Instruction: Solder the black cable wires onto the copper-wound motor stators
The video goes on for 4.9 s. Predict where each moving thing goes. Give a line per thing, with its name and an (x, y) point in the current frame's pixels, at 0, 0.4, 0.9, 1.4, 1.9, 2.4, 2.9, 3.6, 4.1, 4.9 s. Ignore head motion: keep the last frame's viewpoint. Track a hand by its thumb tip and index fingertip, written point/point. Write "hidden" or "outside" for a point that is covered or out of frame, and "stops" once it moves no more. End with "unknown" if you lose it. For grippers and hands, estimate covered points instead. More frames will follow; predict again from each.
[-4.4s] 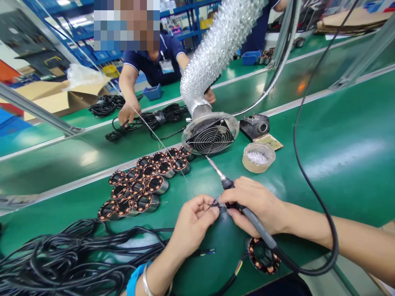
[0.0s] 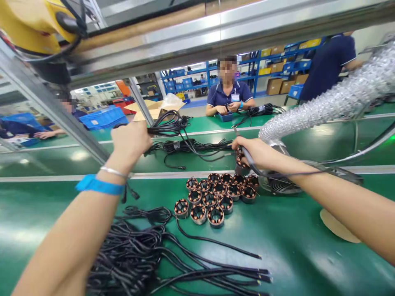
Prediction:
soldering iron: (248, 158) (253, 142) (258, 124) (367, 252) (333, 276) (327, 269) (334, 273) (327, 273) (326, 269) (324, 268)
copper-wound motor stator: (243, 156) (247, 154) (251, 151) stops
copper-wound motor stator: (242, 167) (242, 161) (242, 154) stops
bundle of black cables: (157, 127) (197, 135) (237, 127) (245, 153) stops
copper-wound motor stator: (225, 203) (225, 203) (225, 203) (225, 203) (225, 203) (225, 203) (241, 206) (305, 261) stops
left hand: (147, 134)/(142, 133) (194, 135)/(194, 136) (234, 133)/(231, 129) (233, 188)/(230, 197) (234, 224)/(234, 219) (226, 213)/(218, 202) (243, 224)/(242, 211) (289, 245)/(281, 260) (299, 234)/(287, 246) (300, 263)/(284, 266)
right hand: (244, 158)/(233, 148) (235, 143)/(238, 140) (258, 123)/(251, 117) (333, 233)/(328, 234) (318, 255)/(309, 260) (314, 255)/(304, 256) (314, 254)/(307, 255) (308, 275)/(306, 254) stops

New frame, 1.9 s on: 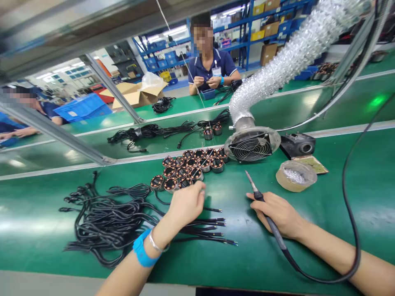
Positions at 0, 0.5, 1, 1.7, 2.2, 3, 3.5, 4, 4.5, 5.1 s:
soldering iron: (268, 217) (265, 213) (269, 215) (263, 215) (263, 213) (262, 213) (264, 214) (271, 204) (272, 209) (271, 200)
copper-wound motor stator: (196, 175) (196, 175) (209, 176) (250, 210) (250, 211) (250, 212) (251, 213) (260, 208) (260, 208) (265, 201)
black cable: (167, 204) (167, 204) (167, 204) (167, 204) (167, 204) (167, 204) (167, 204) (185, 209) (203, 209) (230, 208)
left hand: (199, 191)/(202, 188) (195, 184)/(190, 176) (207, 190)/(209, 180) (239, 200)/(233, 212) (244, 190)/(238, 202) (244, 211)/(234, 215) (256, 220)/(249, 232) (198, 211)/(203, 208) unknown
right hand: (261, 205)/(253, 209) (258, 205)/(251, 207) (258, 204)/(252, 206) (251, 219)/(249, 205) (251, 220)/(249, 205) (253, 219)/(249, 205) (253, 219)/(246, 203) (258, 216)/(254, 197) (261, 214)/(256, 195) (254, 203)/(253, 189)

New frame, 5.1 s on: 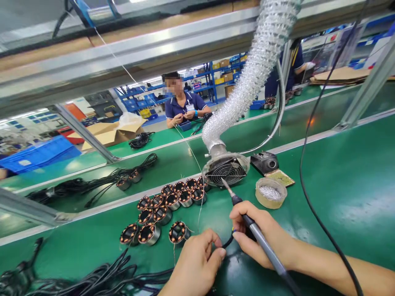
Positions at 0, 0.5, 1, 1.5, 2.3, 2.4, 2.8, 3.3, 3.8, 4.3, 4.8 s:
soldering iron: (252, 228) (256, 223) (252, 226) (249, 229) (239, 240) (235, 243) (236, 238) (248, 230) (249, 235) (257, 229) (284, 218)
copper-wound motor stator: (248, 230) (251, 228) (248, 230) (245, 235) hidden hidden hidden (243, 240) (243, 235) (247, 234) (247, 234)
black cable: (219, 248) (230, 245) (221, 236) (215, 234) (217, 254) (219, 258) (218, 249) (213, 240) (212, 236) (215, 230) (215, 231)
left hand: (223, 250)/(219, 255) (233, 230)/(239, 254) (229, 226)/(231, 241) (224, 226)/(222, 237) (231, 233)/(236, 236) (232, 238)/(236, 243) (228, 244)/(231, 243) (229, 240)/(230, 243) (228, 237)/(225, 248) (229, 227)/(224, 240) (225, 227)/(224, 240)
right hand: (239, 236)/(233, 220) (238, 234)/(236, 217) (235, 230)/(233, 218) (233, 236)/(229, 221) (230, 244)/(219, 240) (226, 245)/(220, 246) (228, 243)/(216, 240) (236, 229)/(224, 225) (235, 229)/(225, 223) (243, 222)/(232, 214) (263, 219)/(256, 214)

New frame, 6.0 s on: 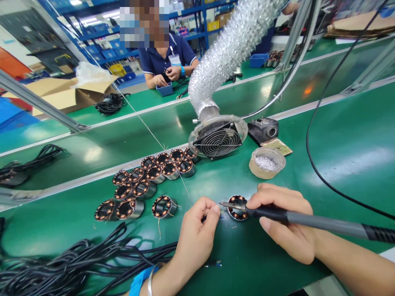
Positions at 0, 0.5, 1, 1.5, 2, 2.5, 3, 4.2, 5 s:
soldering iron: (293, 217) (298, 218) (296, 219) (300, 217) (299, 216) (264, 216) (253, 224) (257, 210) (295, 213)
copper-wound motor stator: (238, 208) (238, 208) (238, 208) (238, 208) (238, 208) (237, 209) (233, 214) (236, 208) (237, 208)
right hand: (264, 217)/(251, 212) (269, 217)/(255, 214) (266, 218)/(252, 215) (271, 217)/(256, 212) (272, 213)/(258, 205) (238, 203)/(227, 198) (233, 212)/(223, 215) (235, 202)/(228, 196) (265, 210)/(253, 207)

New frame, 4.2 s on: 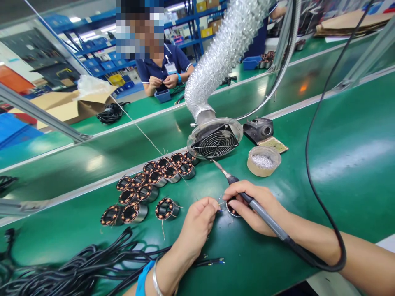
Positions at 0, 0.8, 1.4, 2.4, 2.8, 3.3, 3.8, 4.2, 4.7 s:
soldering iron: (254, 206) (288, 205) (287, 240) (291, 236) (291, 236) (290, 249) (289, 252) (294, 242) (248, 222)
left hand: (223, 198)/(215, 213) (222, 199)/(216, 213) (224, 200)/(218, 213) (221, 201)/(216, 213) (222, 202)/(217, 214) (222, 202)/(217, 214) (223, 201)/(217, 214) (222, 200)/(217, 213) (220, 206)/(216, 223)
right hand: (234, 200)/(226, 194) (261, 204)/(250, 202) (260, 229)/(242, 225) (266, 228)/(248, 226) (265, 227)/(248, 226) (267, 235)/(251, 244) (266, 236)/(247, 242) (269, 224)/(251, 226) (228, 208)/(219, 213)

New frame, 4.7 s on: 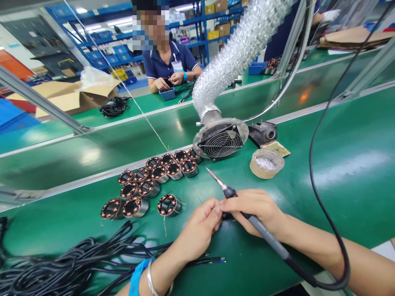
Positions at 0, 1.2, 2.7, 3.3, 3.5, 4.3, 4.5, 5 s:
soldering iron: (253, 220) (256, 209) (306, 227) (304, 232) (303, 244) (308, 256) (306, 259) (310, 261)
copper-wound motor stator: (233, 209) (239, 203) stops
right hand: (233, 206)/(224, 211) (238, 204)/(233, 199) (276, 224)/(264, 216) (275, 227)/(261, 221) (274, 234)/(258, 227) (278, 243)/(261, 236) (274, 243)/(257, 238) (278, 243)/(261, 237)

